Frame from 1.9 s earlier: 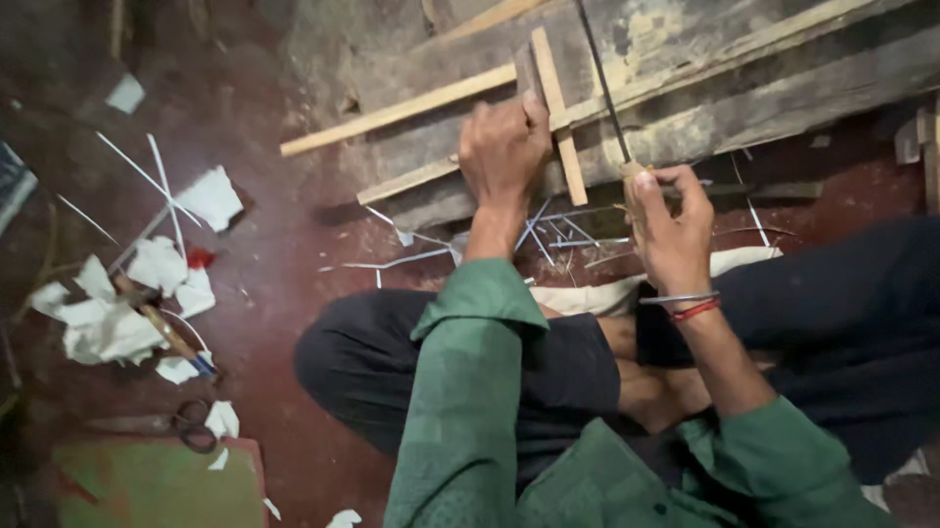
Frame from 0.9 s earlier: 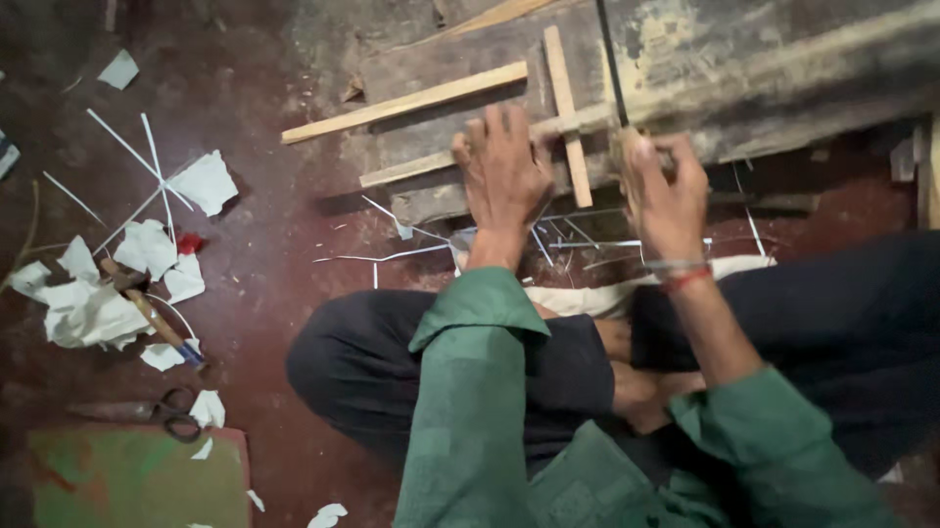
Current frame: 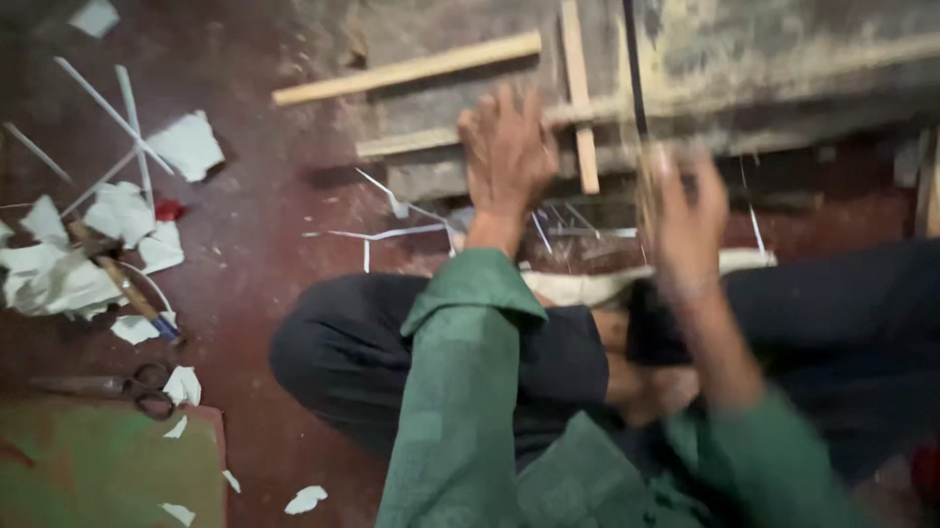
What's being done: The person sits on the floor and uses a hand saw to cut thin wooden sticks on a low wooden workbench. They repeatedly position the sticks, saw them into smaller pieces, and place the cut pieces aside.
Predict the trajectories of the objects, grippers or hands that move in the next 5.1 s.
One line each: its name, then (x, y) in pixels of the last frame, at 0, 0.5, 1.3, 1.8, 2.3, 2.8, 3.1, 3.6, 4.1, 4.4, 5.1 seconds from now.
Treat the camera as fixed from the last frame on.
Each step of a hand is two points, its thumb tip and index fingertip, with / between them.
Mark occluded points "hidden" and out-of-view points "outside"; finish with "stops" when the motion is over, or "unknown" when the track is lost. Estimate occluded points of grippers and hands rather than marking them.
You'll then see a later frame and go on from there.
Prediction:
hand saw with wooden handle: (642, 129) (627, 135) (633, 92) (634, 144) (629, 133) (622, 117) (624, 110) (642, 128) (632, 169) (645, 186) (634, 147)
long thin wooden stick: (654, 103) (636, 91) (631, 92) (631, 93) (630, 82) (617, 102) (611, 98) (626, 85) (636, 78) (630, 99) (647, 94)
left hand: (540, 120)/(525, 87) (536, 116)/(517, 86) (534, 111)/(522, 89) (536, 115)/(519, 82) (525, 112)/(515, 77) (535, 135)/(521, 98) (536, 132)/(524, 97) (533, 114)/(521, 75) (533, 108)/(518, 72) (529, 124)/(518, 82) (526, 130)/(515, 105)
right hand: (647, 124)/(647, 143) (643, 136)/(637, 146) (645, 137)/(642, 143) (656, 178)/(660, 196) (645, 158)/(646, 173) (647, 159)/(644, 167) (649, 157)/(650, 166) (653, 173)/(653, 177) (652, 208)/(649, 219) (636, 239)/(637, 245) (635, 174)/(638, 177)

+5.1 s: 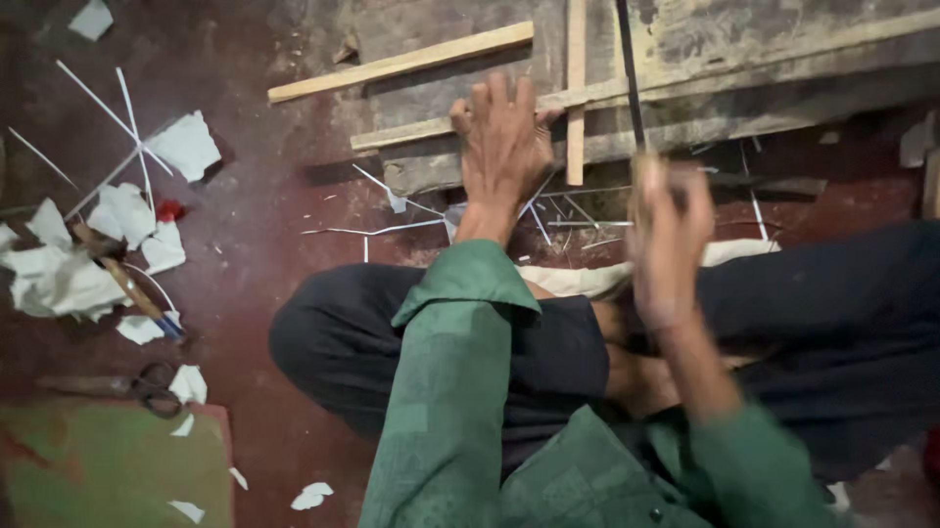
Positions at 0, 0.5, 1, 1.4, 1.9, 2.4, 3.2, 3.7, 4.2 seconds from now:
hand saw with wooden handle: (639, 132) (639, 117) (633, 92) (624, 93) (627, 104) (633, 149) (629, 96) (621, 106) (627, 143)
long thin wooden stick: (654, 81) (659, 75) (655, 93) (646, 83) (646, 93) (656, 86) (630, 76) (636, 95) (628, 77)
left hand: (532, 117)/(521, 92) (535, 114)/(526, 89) (535, 126)/(529, 100) (528, 127)/(525, 89) (523, 129)/(518, 90) (527, 112)/(521, 80) (533, 122)/(526, 85) (525, 135)/(522, 92) (523, 113)/(517, 74)
right hand: (640, 158)/(644, 163) (652, 132)/(654, 141) (645, 123)/(645, 141) (641, 147)/(658, 145) (634, 155)/(635, 162) (640, 160)/(647, 156) (643, 155)/(647, 167) (628, 149)/(630, 162) (633, 155)/(635, 159)

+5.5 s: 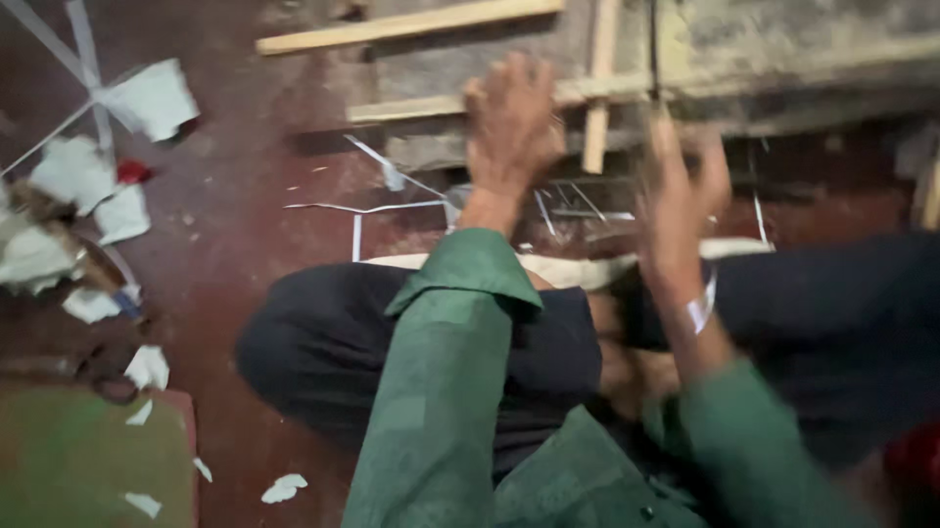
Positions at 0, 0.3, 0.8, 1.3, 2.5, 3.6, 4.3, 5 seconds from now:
hand saw with wooden handle: (655, 95) (654, 88) (652, 139) (649, 84) (638, 137) (686, 205) (657, 199) (666, 193)
long thin wooden stick: (654, 84) (654, 79) (661, 73) (645, 47) (665, 74) outside stops
short pale wooden stick: (410, 25) (410, 25) (410, 25) (410, 25) (410, 25) (410, 25) (406, 45) outside
short weathered wooden stick: hidden hidden hidden hidden hidden (412, 88) (406, 62) outside
left hand: (537, 108)/(540, 64) (537, 107)/(541, 60) (540, 91)/(539, 42) (544, 95)/(543, 43) (541, 100)/(542, 57) (457, 88)/(449, 64) (459, 60)/(443, 3) outside
right hand: (666, 151)/(665, 153) (659, 132)/(658, 136) (654, 160)/(656, 163) (664, 156)/(665, 167) (656, 200)/(656, 197) (706, 269)/(702, 252) (678, 268)/(677, 253) (674, 273)/(669, 259)

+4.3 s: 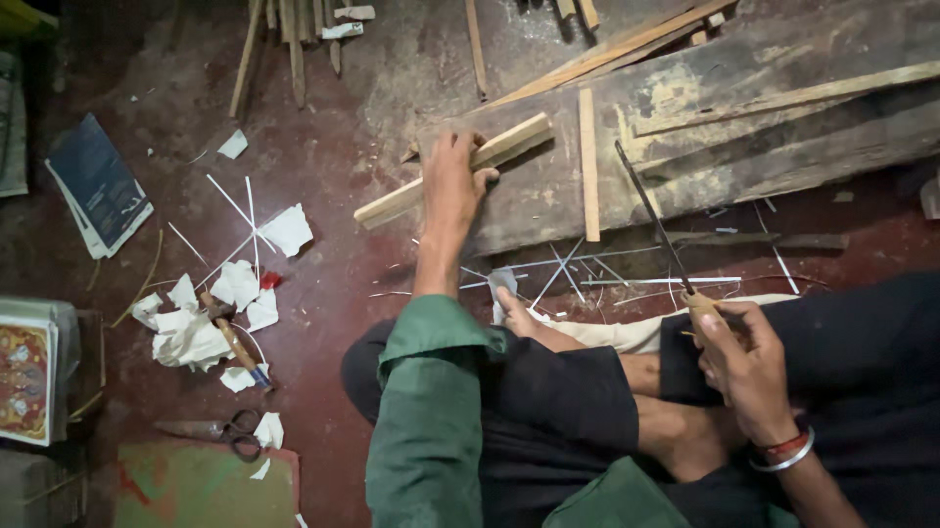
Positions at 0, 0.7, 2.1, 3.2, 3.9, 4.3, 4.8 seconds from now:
hand saw with wooden handle: (674, 258) (682, 253) (749, 88) (735, 72) (687, 91) stops
long thin wooden stick: (793, 97) (793, 97) (827, 109) (687, 112) (675, 115) stops
short pale wooden stick: (452, 167) (498, 92) (496, 200) (589, 166) stops
short weathered wooden stick: (458, 180) (511, 97) hidden hidden hidden hidden hidden
left hand: (494, 175)/(480, 142) (516, 96)/(497, 76) (530, 197)/(535, 166) (619, 161)/(646, 132) (641, 166)/(647, 133) stops
right hand: (706, 316)/(708, 306) (706, 324)/(703, 314) (758, 183)/(805, 149) (735, 125)/(774, 96) (693, 137)/(723, 102) (689, 142)/(718, 99) (695, 138)/(731, 96)

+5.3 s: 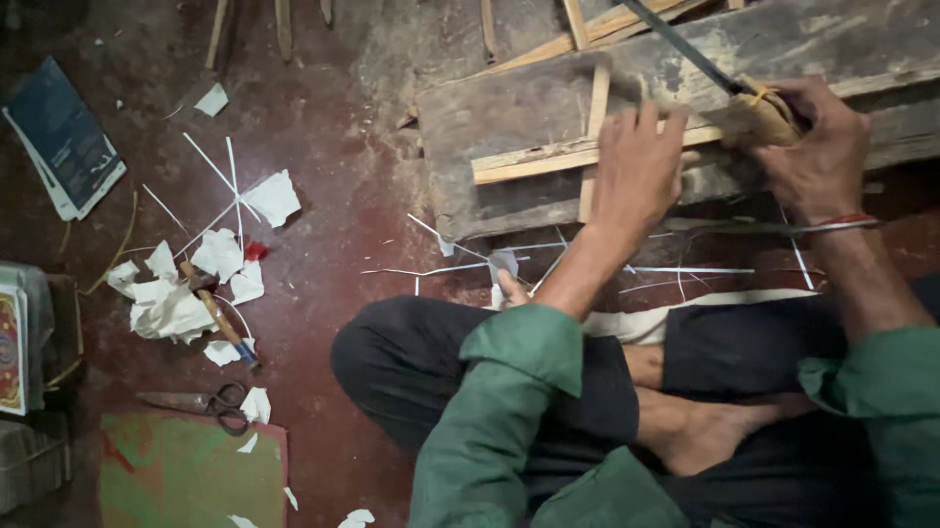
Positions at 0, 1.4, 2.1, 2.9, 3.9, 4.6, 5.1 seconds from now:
hand saw with wooden handle: (723, 79) (758, 129) (757, 127) (762, 154) (765, 130) stops
long thin wooden stick: (720, 117) (800, 121) (783, 123) (756, 124) (752, 133) stops
left hand: (674, 165)/(684, 117) (704, 155)/(725, 115) (703, 159)/(728, 115) (696, 160)/(722, 114) (702, 163)/(727, 114) stops
right hand: (730, 143)/(762, 99) (760, 222)/(775, 216) (747, 191)/(769, 184) (752, 238)/(776, 227) (745, 182)/(773, 166) (737, 186)/(770, 169) (760, 179)/(793, 158)

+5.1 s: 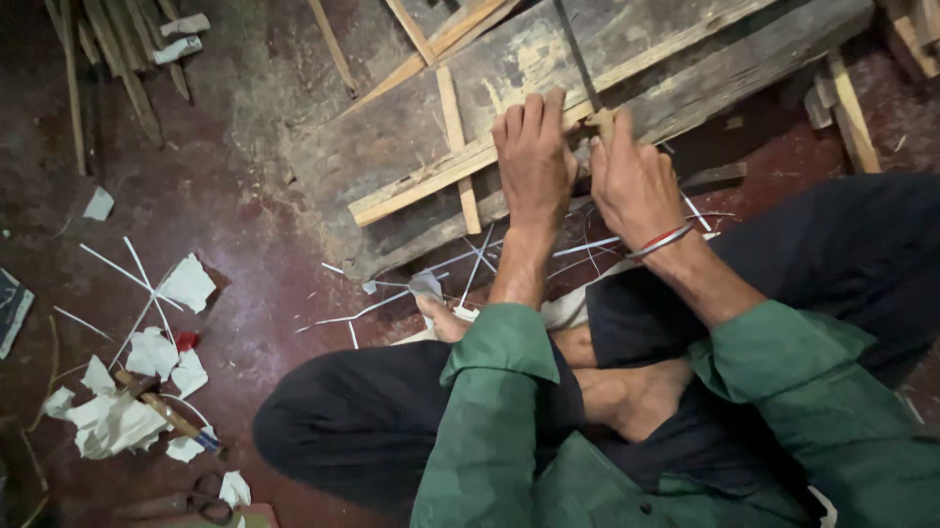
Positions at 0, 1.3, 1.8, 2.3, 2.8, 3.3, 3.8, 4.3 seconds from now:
hand saw with wooden handle: (590, 91) (595, 96) (610, 140) (594, 90) (594, 97) (623, 110) (598, 95) (646, 135)
long thin wooden stick: (580, 95) (578, 97) (584, 96) (576, 99) (548, 116) (561, 112) (551, 113) (542, 106)
right hand: (602, 137)/(624, 108) (594, 145)/(609, 129) (623, 202)/(637, 189) (614, 139)/(634, 130) (605, 159)/(624, 142) (633, 173)/(645, 151) (600, 151)/(620, 137) (656, 205)/(656, 183)

